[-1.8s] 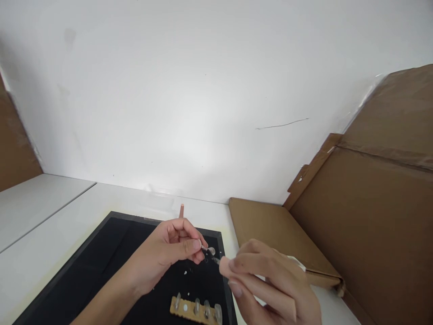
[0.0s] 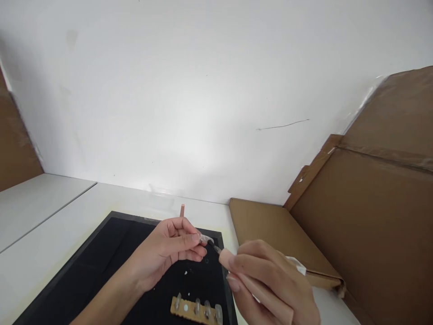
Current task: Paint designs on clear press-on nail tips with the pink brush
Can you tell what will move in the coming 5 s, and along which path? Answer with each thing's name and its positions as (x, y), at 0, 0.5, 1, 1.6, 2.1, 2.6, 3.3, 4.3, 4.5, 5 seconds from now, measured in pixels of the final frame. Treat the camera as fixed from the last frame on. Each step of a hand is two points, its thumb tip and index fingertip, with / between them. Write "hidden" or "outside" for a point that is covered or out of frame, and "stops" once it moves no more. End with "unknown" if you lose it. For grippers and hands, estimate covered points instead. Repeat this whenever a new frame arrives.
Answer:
pink nail polish brush: (250, 283) (240, 276) (250, 281) (246, 279) (240, 275) (238, 259) (237, 253) (231, 234) (223, 228) (229, 233)
clear nail tip on metal stand: (206, 239) (206, 239) (206, 238) (207, 240) (206, 243) (202, 237) (198, 241) (193, 227) (188, 222) (188, 223)
left hand: (205, 234)/(196, 238) (206, 234)/(197, 238) (206, 235)/(196, 237) (205, 234)/(198, 238) (206, 236)/(198, 237) (203, 230)/(195, 233) (204, 235)/(196, 232) (195, 224)/(189, 224) (190, 221)/(184, 220) (191, 221)/(186, 224)
right hand: (236, 262)/(225, 265) (232, 262)/(219, 264) (237, 260)/(227, 270) (232, 261)/(225, 264) (228, 261)/(223, 265) (228, 249)/(222, 256) (225, 247)/(222, 256) (224, 226)/(221, 225) (220, 216)/(217, 226) (222, 220)/(220, 235)

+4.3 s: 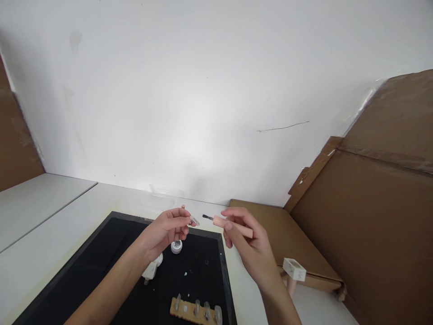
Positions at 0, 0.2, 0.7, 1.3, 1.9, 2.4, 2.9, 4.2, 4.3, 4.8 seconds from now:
pink nail polish brush: (229, 226) (221, 221) (227, 226) (228, 235) (228, 233) (224, 230) (224, 230) (223, 231) (225, 228) (224, 227)
right hand: (223, 218)/(219, 218) (218, 209)/(216, 220) (221, 213)/(219, 228) (220, 225)/(221, 234) (219, 222)/(219, 232) (214, 221)/(212, 227) (216, 222)/(214, 224) (212, 222)/(211, 229) (215, 220)/(215, 228) (213, 219)/(214, 226)

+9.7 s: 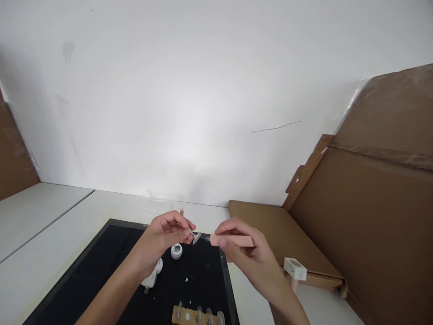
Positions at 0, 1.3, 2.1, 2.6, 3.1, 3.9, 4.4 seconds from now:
pink nail polish brush: (228, 240) (227, 236) (225, 242) (227, 239) (230, 231) stops
left hand: (196, 226)/(189, 230) (199, 230)/(192, 234) (198, 226)/(192, 230) (197, 225)/(192, 230) (195, 225)/(191, 229) (197, 221)/(197, 232) (197, 222)/(197, 233)
right hand: (214, 231)/(214, 239) (215, 226)/(216, 238) (212, 232)/(212, 242) (215, 231)/(215, 241) (218, 223)/(218, 232) (215, 226)/(212, 227) (218, 225)/(215, 227)

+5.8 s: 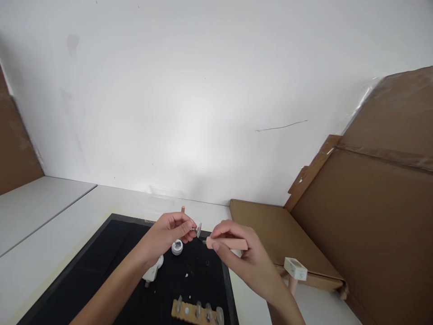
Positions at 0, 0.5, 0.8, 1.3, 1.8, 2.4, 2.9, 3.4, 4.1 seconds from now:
pink nail polish brush: (224, 243) (227, 238) (224, 247) (227, 236) (224, 241) (226, 241) (227, 235) (226, 236) (229, 241)
right hand: (212, 236)/(211, 244) (216, 230)/(214, 237) (211, 240)/(212, 248) (217, 230)/(214, 235) (212, 237)/(211, 241) (214, 236)/(213, 243) (217, 229)/(214, 235) (216, 231)/(212, 236) (217, 234)/(212, 238)

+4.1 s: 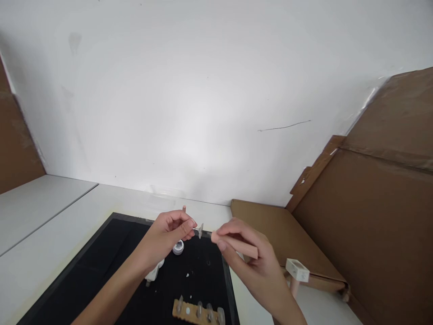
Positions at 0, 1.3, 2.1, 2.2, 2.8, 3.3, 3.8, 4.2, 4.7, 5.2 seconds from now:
pink nail polish brush: (231, 243) (231, 238) (230, 247) (227, 243) (243, 245) (302, 281) (359, 320) (350, 312) (339, 297) (323, 281)
clear nail tip on metal stand: (200, 231) (200, 229) (197, 228) (197, 228) (201, 228) (240, 292) outside outside outside outside
left hand: (201, 218)/(196, 231) (200, 216)/(195, 229) (200, 217)/(196, 233) (200, 216)/(197, 231) (200, 226)/(197, 232) (250, 298)/(247, 301) outside outside outside outside
right hand: (219, 235)/(214, 239) (221, 234)/(216, 235) (218, 243)/(213, 243) (217, 241)/(211, 240) (231, 238)/(230, 240) (284, 269)/(281, 273) (335, 303)/(329, 305) (329, 298)/(323, 300) (321, 285)/(317, 289) (307, 273)/(304, 276)

